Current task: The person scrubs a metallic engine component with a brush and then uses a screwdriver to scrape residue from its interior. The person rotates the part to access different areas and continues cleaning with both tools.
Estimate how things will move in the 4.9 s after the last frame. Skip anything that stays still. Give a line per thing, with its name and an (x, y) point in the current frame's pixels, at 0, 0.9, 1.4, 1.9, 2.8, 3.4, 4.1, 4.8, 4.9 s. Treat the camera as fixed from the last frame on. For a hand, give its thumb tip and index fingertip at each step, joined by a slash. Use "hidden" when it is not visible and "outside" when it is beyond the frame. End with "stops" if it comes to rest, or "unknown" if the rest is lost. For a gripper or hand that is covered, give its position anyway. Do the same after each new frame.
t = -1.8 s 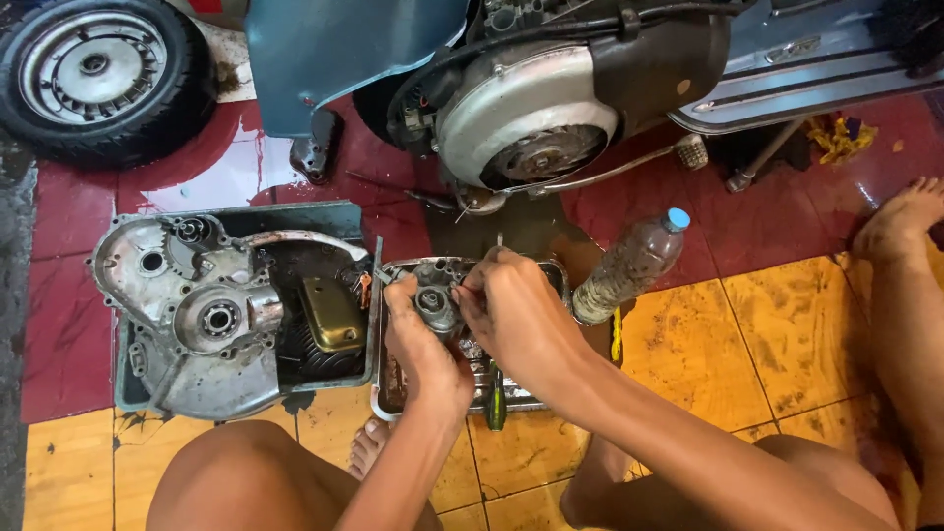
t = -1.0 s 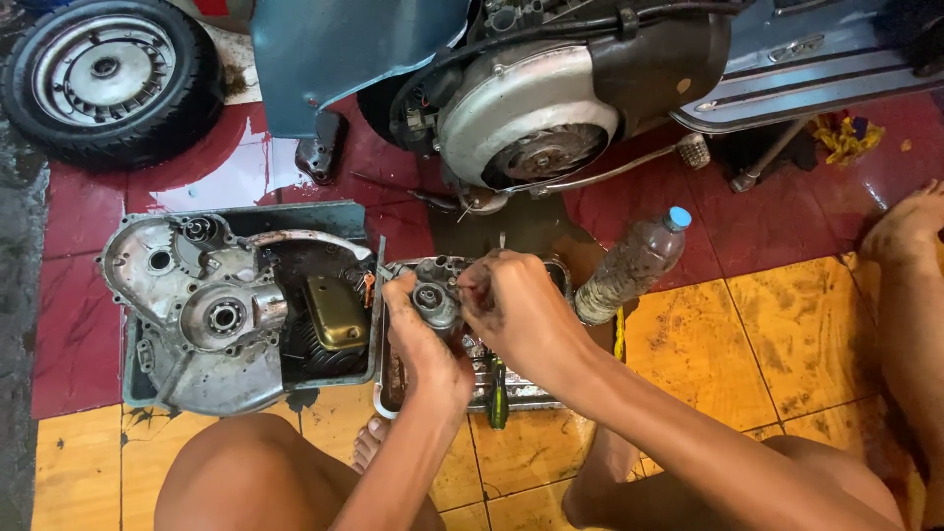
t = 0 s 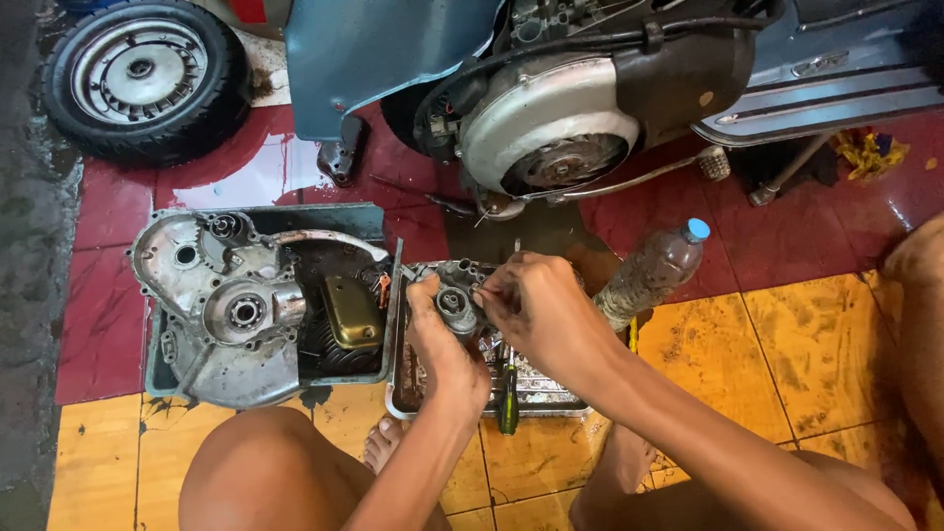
right hand: (491, 307)/(489, 308) (490, 311)/(488, 303) (490, 312)/(489, 305) (491, 317)/(493, 308) (497, 322)/(498, 309) stops

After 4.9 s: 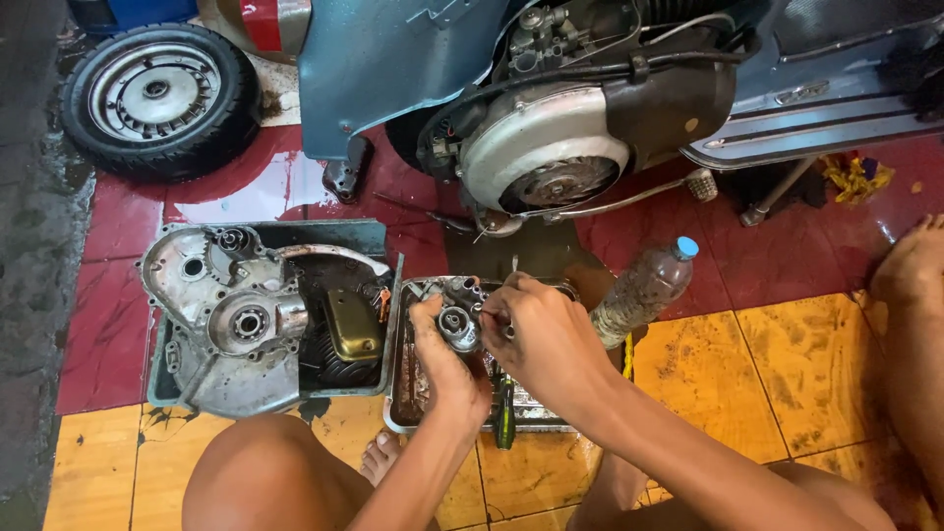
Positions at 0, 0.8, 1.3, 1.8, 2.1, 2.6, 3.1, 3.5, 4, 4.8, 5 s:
left hand: (436, 300)/(449, 299) (450, 312)/(463, 313) (450, 309)/(461, 311) (458, 309)/(468, 312) (445, 306)/(460, 310) (442, 307)/(460, 309) (444, 305)/(462, 309) (445, 305)/(465, 305) (446, 304)/(461, 306) stops
right hand: (494, 332)/(493, 322) (497, 328)/(495, 320) (500, 328)/(501, 320) (499, 334)/(498, 325) (507, 336)/(509, 337) (503, 337)/(504, 332) (504, 338)/(502, 333) (503, 335)/(505, 333) stops

